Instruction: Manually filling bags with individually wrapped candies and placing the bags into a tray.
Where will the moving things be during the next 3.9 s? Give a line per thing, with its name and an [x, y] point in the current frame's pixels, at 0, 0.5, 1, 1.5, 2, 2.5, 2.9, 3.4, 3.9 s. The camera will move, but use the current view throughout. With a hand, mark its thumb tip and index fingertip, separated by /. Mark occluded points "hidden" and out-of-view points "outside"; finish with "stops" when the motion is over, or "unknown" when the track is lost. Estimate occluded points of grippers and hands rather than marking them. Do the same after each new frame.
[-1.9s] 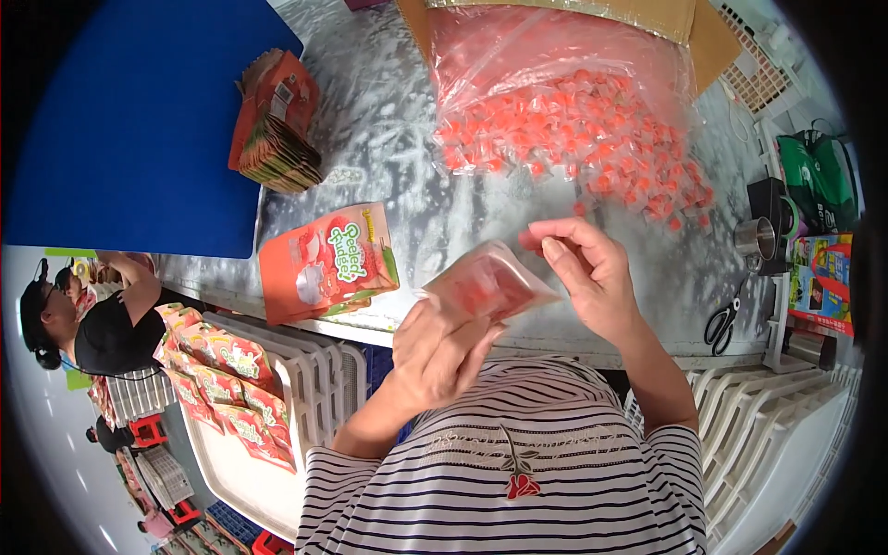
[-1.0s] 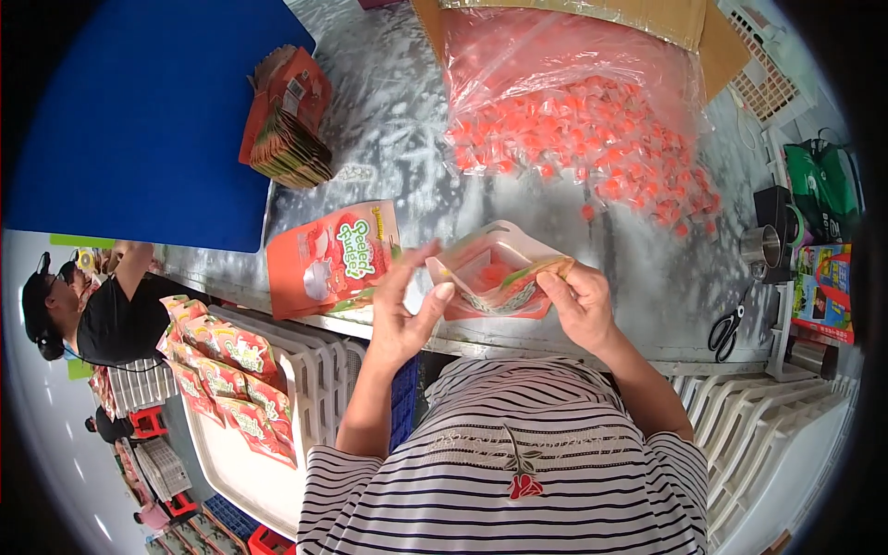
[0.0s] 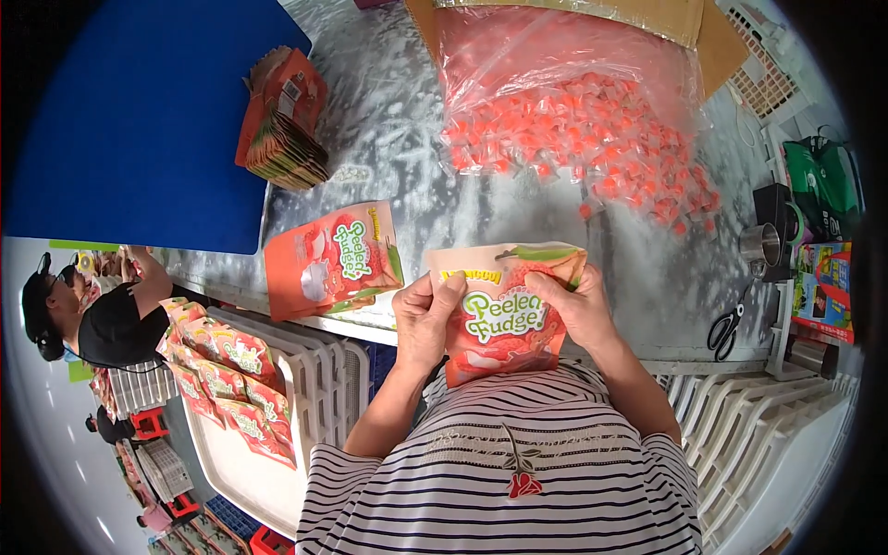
red Peeled Fudge pouch: [504, 312] [506, 315] [506, 311] [509, 317] [512, 310] [478, 329] [441, 340] [235, 397] [207, 392]
left hand: [455, 280]/[466, 278] [478, 290]/[478, 278] [474, 285]/[480, 274] [489, 290]/[489, 271] [487, 286]/[493, 276] [456, 289]/[466, 302] [437, 286]/[421, 262] [328, 344]/[253, 342] [226, 387]/[211, 389]
right hand: [527, 280]/[515, 267] [533, 281]/[521, 270] [543, 272]/[533, 268] [532, 280]/[523, 270] [553, 267]/[547, 267] [544, 267]/[534, 264] [527, 265]/[523, 268] [347, 387]/[314, 373] [443, 285]/[438, 276]

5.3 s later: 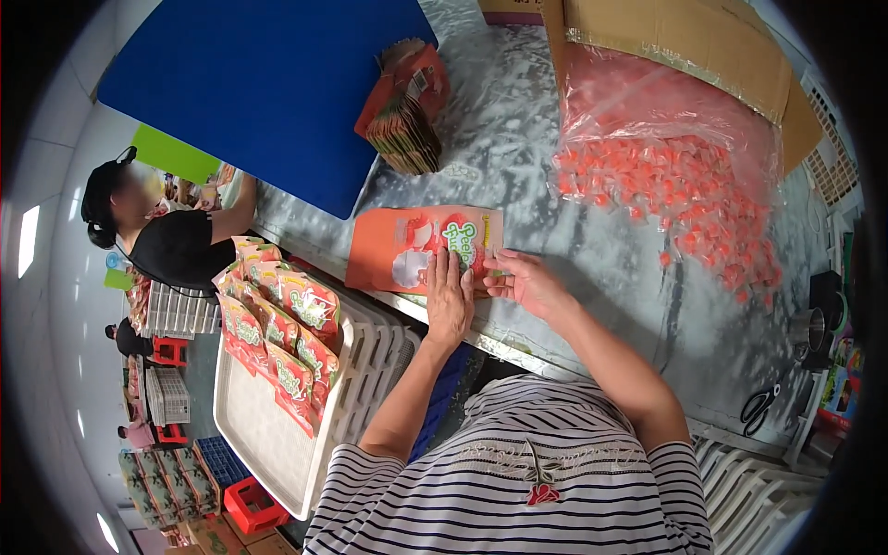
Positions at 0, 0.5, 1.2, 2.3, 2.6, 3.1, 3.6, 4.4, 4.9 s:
red Peeled Fudge pouch: [425, 248] [424, 250] [423, 254] [528, 327] [545, 343] [537, 368] [549, 367] [538, 351] [480, 333]
left hand: [467, 274]/[451, 254] [468, 279]/[456, 258] [494, 302]/[464, 265] [551, 357]/[584, 320] [554, 372]/[591, 345] [538, 354]/[563, 345] [548, 379]/[564, 369] [557, 368]/[564, 356] [522, 314]/[513, 306]
right hand: [498, 255]/[490, 254] [490, 255]/[484, 261] [497, 258]/[489, 259] [562, 336]/[565, 337] [558, 356]/[563, 356] [560, 349]/[545, 362] [565, 361]/[568, 356] [670, 253]/[685, 231] [638, 311]/[658, 276]

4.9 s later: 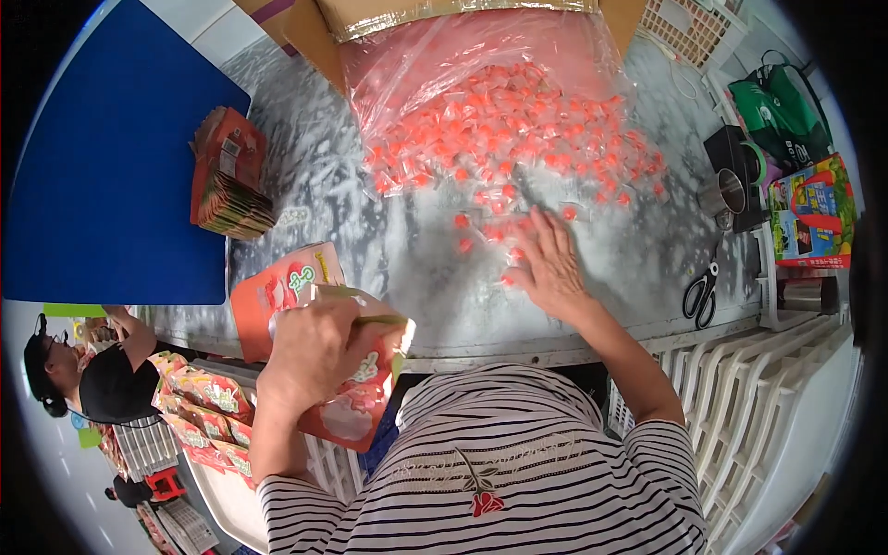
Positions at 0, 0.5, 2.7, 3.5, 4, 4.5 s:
red Peeled Fudge pouch: [347, 364] [413, 374] [424, 360] [433, 351] [409, 360] [399, 357]
handful of wrapped red candies: [516, 247] [527, 270] [520, 286] [471, 301] hidden hidden
wrapped red candy: hidden hidden hidden [400, 257] [400, 257] [404, 280]
left hand: [371, 331]/[359, 329] [444, 371]/[437, 356] [441, 340]/[435, 323] [470, 346]/[465, 335] [426, 359]/[417, 351] [411, 356]/[402, 346]
right hand: [514, 266]/[518, 223] [573, 245]/[568, 230] [502, 292]/[503, 278] [474, 297]/[463, 277] [432, 245]/[420, 233] [415, 287]/[415, 273]

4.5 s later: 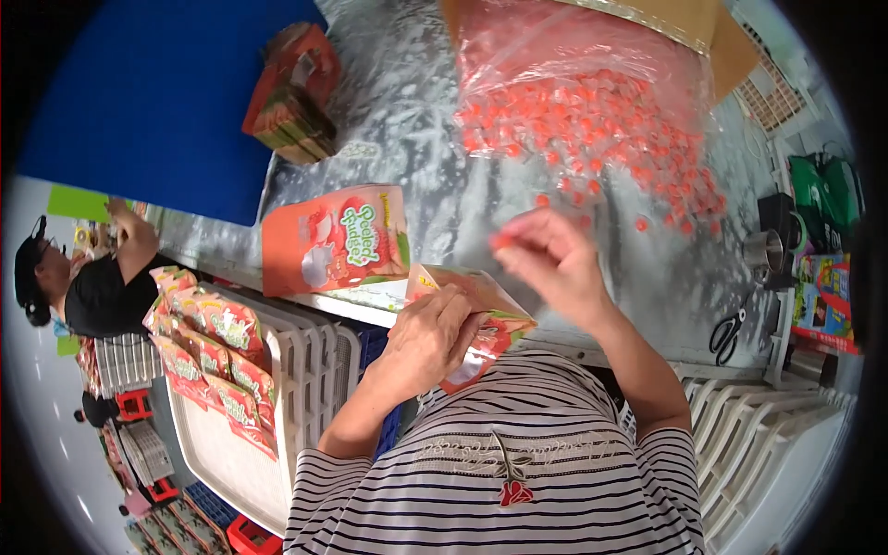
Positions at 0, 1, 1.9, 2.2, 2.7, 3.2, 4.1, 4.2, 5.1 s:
red Peeled Fudge pouch: [465, 322] [476, 324] [476, 328] [471, 329] [475, 328] [492, 310] [485, 305] [486, 306] [494, 307]
handful of wrapped red candies: hidden [552, 239] [544, 237] [547, 256] [550, 266] [587, 246] [540, 273] [540, 273] hidden
left hand: [476, 324]/[472, 311] [496, 325]/[489, 313] [491, 328]/[486, 315] [490, 331]/[476, 319] [497, 331]/[488, 318] [512, 315]/[507, 302] [533, 314]/[533, 302] [535, 314]/[535, 302] [537, 323]/[538, 308]
right hand: [505, 253]/[507, 239] [579, 217]/[577, 191] [523, 248]/[534, 196] [538, 276]/[546, 226] [528, 291]/[531, 231] [568, 245]/[569, 233] [535, 265]/[543, 263] [535, 265]/[543, 263] [533, 266]/[527, 249]

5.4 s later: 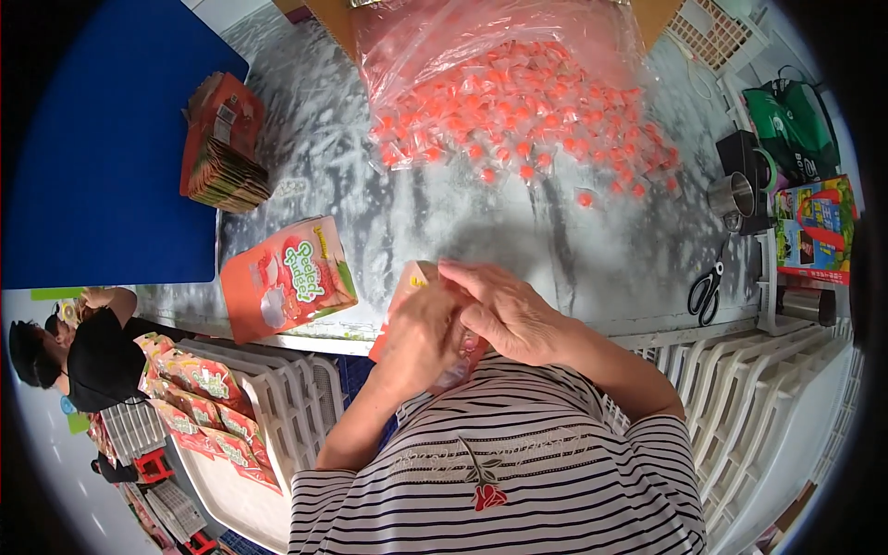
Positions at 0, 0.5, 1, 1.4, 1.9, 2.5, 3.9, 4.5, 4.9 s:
handful of wrapped red candies: [513, 169] [495, 177] [471, 199] [479, 219] [478, 230] [434, 242] [429, 278] hidden hidden
left hand: [472, 324]/[467, 310] [461, 322]/[452, 317] [455, 326]/[447, 319] [457, 333]/[447, 326] [457, 345]/[448, 336] [467, 347]/[456, 338] [451, 331]/[447, 317] [461, 336]/[457, 326] [492, 352]/[493, 335]
right hand: [460, 309]/[451, 270] [508, 204]/[509, 171] [461, 213]/[462, 181] [439, 258]/[431, 228] [456, 243]/[467, 198] [429, 238]/[428, 222] [457, 274]/[443, 264] [506, 253]/[502, 237] [482, 313]/[482, 308]

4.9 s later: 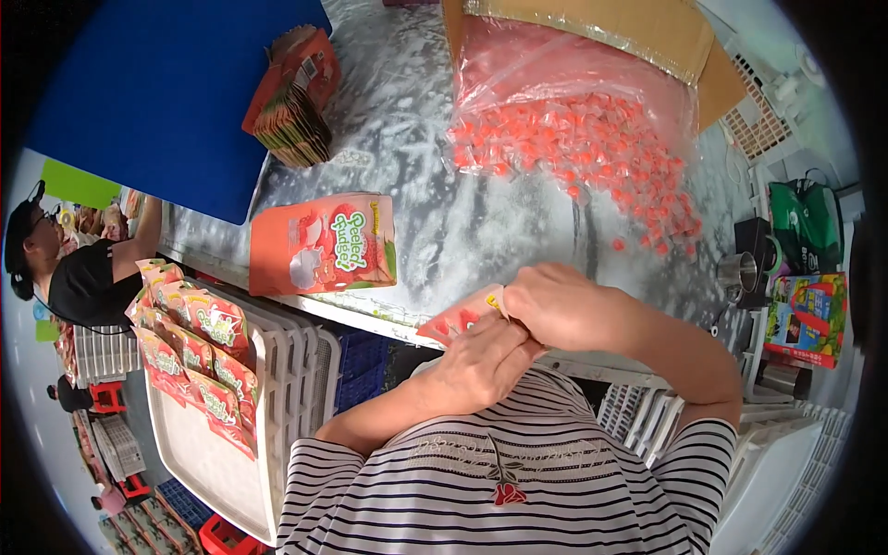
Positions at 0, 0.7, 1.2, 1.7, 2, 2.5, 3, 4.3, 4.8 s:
red Peeled Fudge pouch: [479, 326] [475, 277] [496, 286] [502, 335] [497, 332] [486, 334] [490, 329] [305, 322] [158, 395]
left hand: [526, 353]/[533, 337] [502, 307]/[496, 298] [449, 295]/[413, 244] [447, 309]/[454, 312] [446, 307]/[457, 296] [459, 316]/[469, 303] [470, 317]/[478, 304] [400, 327]/[295, 309] [182, 376]/[148, 380]
right hand: [524, 318]/[523, 313] [536, 286]/[533, 241] [541, 292]/[535, 292] [562, 282]/[555, 289] [535, 301]/[519, 298] [525, 291]/[510, 291] [533, 289]/[528, 288] [323, 346]/[305, 326] [372, 330]/[343, 307]

